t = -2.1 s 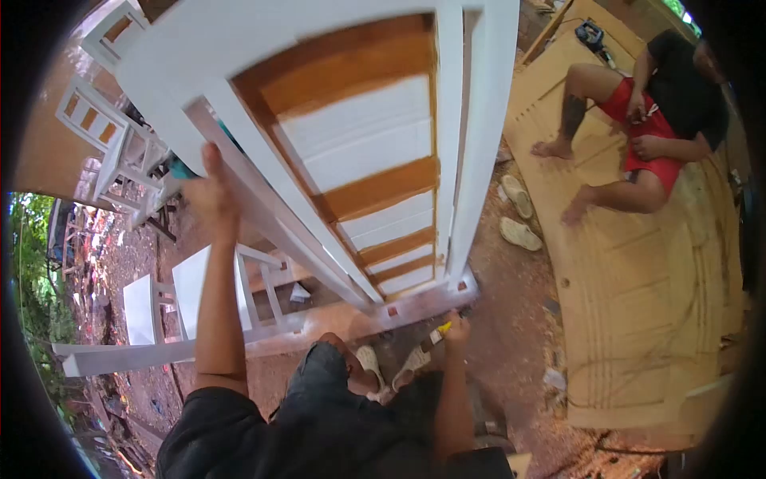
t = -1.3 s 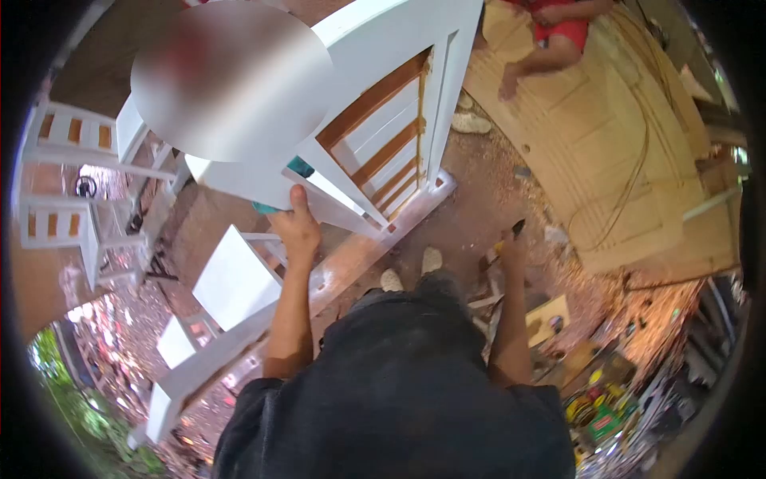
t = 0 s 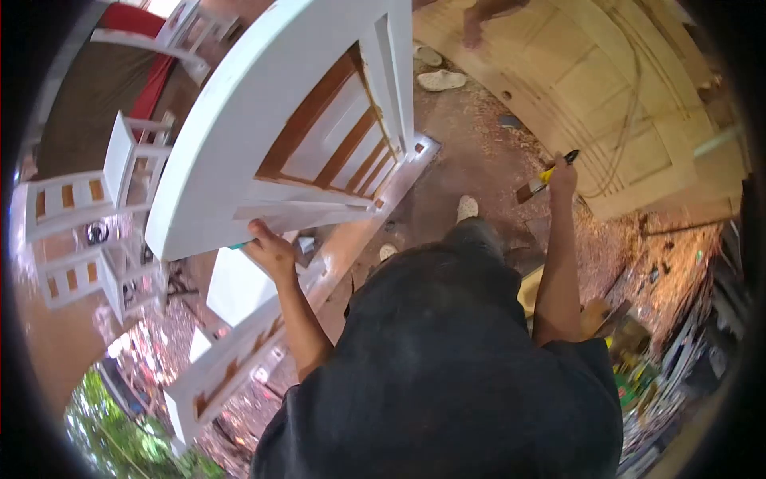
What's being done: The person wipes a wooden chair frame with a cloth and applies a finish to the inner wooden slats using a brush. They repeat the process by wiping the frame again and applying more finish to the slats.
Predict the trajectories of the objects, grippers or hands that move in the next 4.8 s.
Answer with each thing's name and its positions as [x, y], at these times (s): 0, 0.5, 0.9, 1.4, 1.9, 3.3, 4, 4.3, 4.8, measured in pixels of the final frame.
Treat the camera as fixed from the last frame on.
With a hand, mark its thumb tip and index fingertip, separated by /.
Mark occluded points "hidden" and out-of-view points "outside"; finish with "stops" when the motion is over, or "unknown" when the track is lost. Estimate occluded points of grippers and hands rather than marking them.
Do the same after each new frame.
yellow-handled paintbrush: [545, 177] [548, 120] [505, 54] [388, 22] [325, 41] [282, 110] [295, 104] [303, 97] [340, 106]
teal cloth: [238, 245] [244, 232] [250, 220] [229, 62] outside [303, 389] [297, 398] [265, 367] [327, 400]
white chair with brown slats: [337, 162] [360, 166] [348, 127] [348, 127] [348, 127] [330, 159] [334, 162] [333, 169] [370, 212]
left hand: [250, 223]/[252, 213] [278, 279]/[277, 261] [260, 254]/[252, 256] outside/[194, 15] outside [294, 394]/[315, 421] [296, 416]/[281, 418] [247, 375]/[268, 396] [324, 411]/[320, 434]
right hand: [558, 153]/[550, 165] [551, 97]/[548, 110] [515, 41]/[508, 51] [386, 8]/[389, 19] [321, 24]/[323, 37] [274, 99]/[278, 106] [283, 97]/[287, 102] [293, 88]/[296, 94] [337, 92]/[336, 100]

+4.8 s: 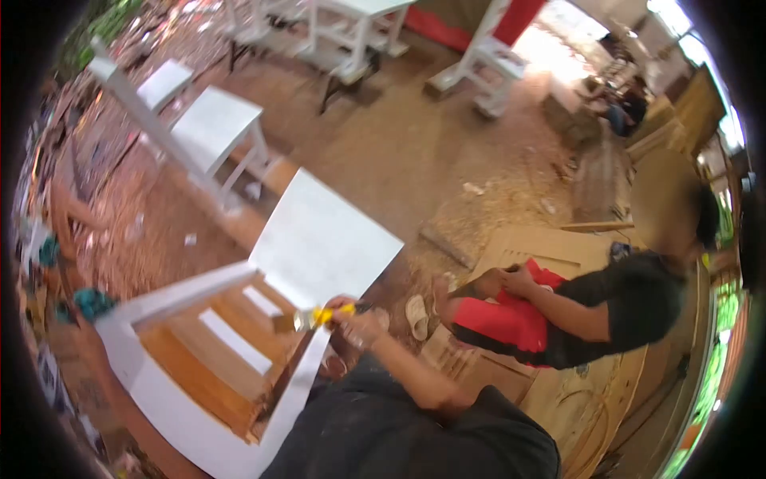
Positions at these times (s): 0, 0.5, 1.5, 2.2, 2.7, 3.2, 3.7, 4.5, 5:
yellow-handled paintbrush: [318, 317] [275, 371] [264, 397] [263, 400] [263, 389] [259, 389] [256, 398] [265, 396] [262, 395]
white chair with brown slats: [245, 323] [242, 333] stops
left hand: [78, 305]/[65, 297] [78, 309]/[78, 308] [70, 306]/[74, 315] [71, 306]/[73, 316] [71, 306]/[68, 310] [70, 306]/[72, 316] [70, 307]/[72, 315] [70, 311]/[62, 316] [69, 307]/[70, 313]
right hand: [334, 314]/[330, 309] [286, 372]/[286, 361] [277, 398]/[275, 393] [276, 401]/[274, 395] [275, 389]/[274, 386] [269, 388]/[269, 384] [267, 391]/[266, 386] [275, 394]/[276, 388] [273, 399]/[271, 392]

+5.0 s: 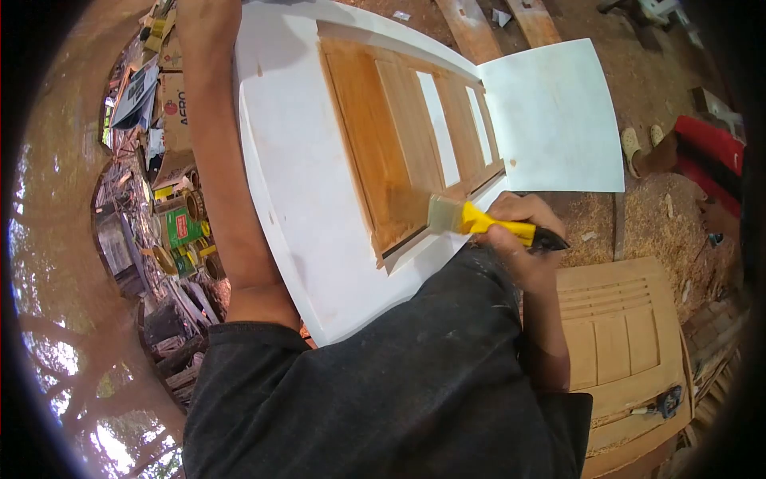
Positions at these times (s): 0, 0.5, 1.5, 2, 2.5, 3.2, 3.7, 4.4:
yellow-handled paintbrush: [472, 219] [469, 223] [471, 184] [442, 177] [433, 158] [433, 133] [437, 125] [448, 130]
left hand: outside outside outside outside outside outside outside/[208, 6] outside/[208, 7]
right hand: [484, 236]/[489, 226] [488, 233]/[493, 221] [503, 178]/[499, 162] [470, 162]/[462, 147] [458, 146]/[452, 130] [458, 126]/[451, 108] [461, 121]/[454, 105] [471, 127]/[469, 113]

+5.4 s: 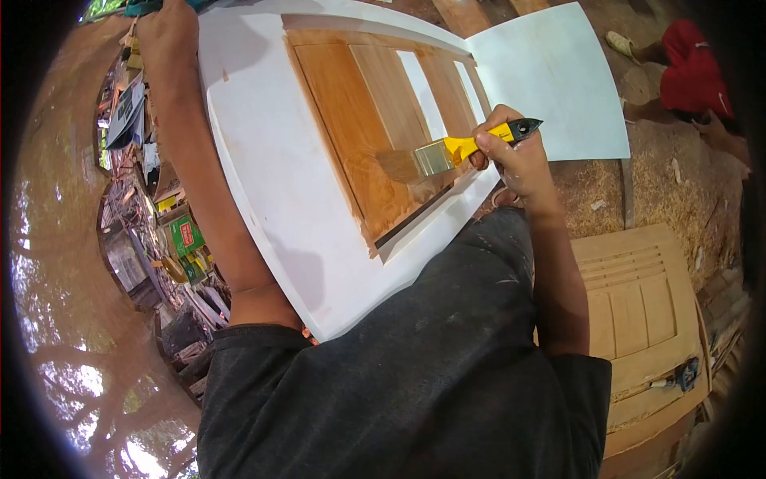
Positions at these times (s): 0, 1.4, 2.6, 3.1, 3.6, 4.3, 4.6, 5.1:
yellow-handled paintbrush: [457, 148] [385, 92] [331, 82] [368, 73] [403, 79] [437, 114] [447, 129] [458, 146]
left hand: outside/[178, 13] outside outside/[172, 1] outside/[169, 13] stops
right hand: [476, 136]/[487, 136] [405, 91]/[394, 65] [359, 80]/[337, 65] [387, 64]/[374, 44] [420, 67]/[416, 55] [458, 100]/[460, 100] [467, 116]/[470, 121] [480, 136]/[481, 143]

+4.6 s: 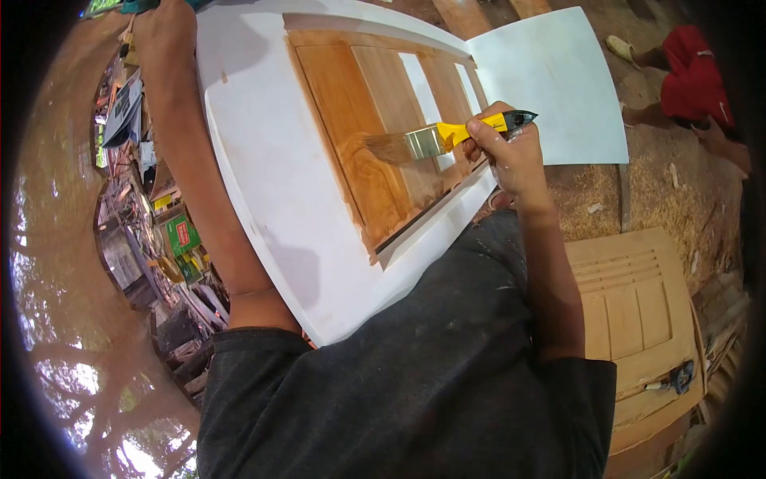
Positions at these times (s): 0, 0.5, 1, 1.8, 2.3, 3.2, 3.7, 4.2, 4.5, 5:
yellow-handled paintbrush: [449, 135] [460, 153] [472, 177] [349, 63] [373, 57] [432, 86] [444, 106] [455, 125] [498, 122] [516, 111]
teal cloth: [141, 5] [141, 4] outside outside outside outside outside outside outside hidden
left hand: outside/[171, 14] outside/[170, 14] outside/[158, 23] outside outside/[172, 7] outside/[173, 13] outside/[172, 13] outside/[164, 17] outside/[165, 0] outside
right hand: [470, 124]/[473, 128] [483, 143]/[483, 150] [497, 163]/[499, 166] [363, 42]/[348, 27] [393, 38]/[383, 31] [451, 67]/[448, 70] [465, 87]/[463, 87] [475, 109]/[474, 108] [520, 108]/[513, 108] [557, 120]/[541, 90]

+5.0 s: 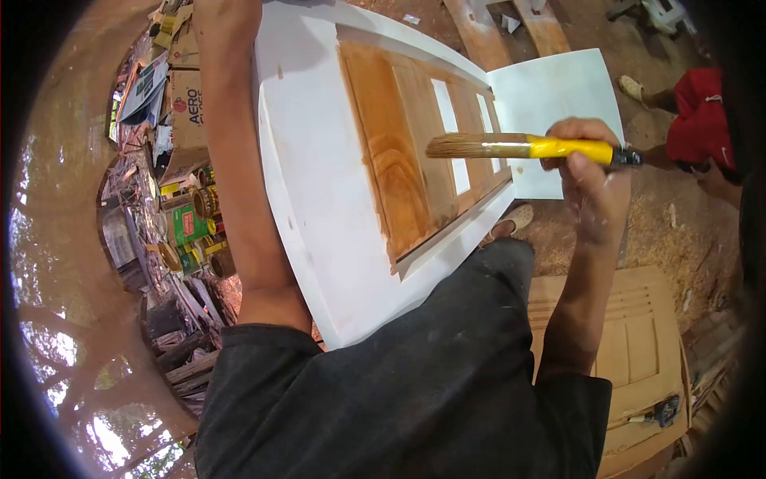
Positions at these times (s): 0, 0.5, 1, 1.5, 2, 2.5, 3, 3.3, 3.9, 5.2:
yellow-handled paintbrush: [539, 147] [500, 222] [475, 250] [515, 240] [471, 205] [435, 171] [435, 155] [439, 145] [458, 144] [489, 221]
right hand: [572, 159]/[561, 132] [527, 235]/[535, 223] [491, 266]/[502, 258] [529, 252]/[541, 241] [482, 202]/[494, 182] [436, 175]/[446, 145] [440, 147]/[450, 132] [444, 134]/[453, 123] [469, 125]/[479, 125] [511, 204]/[513, 219]

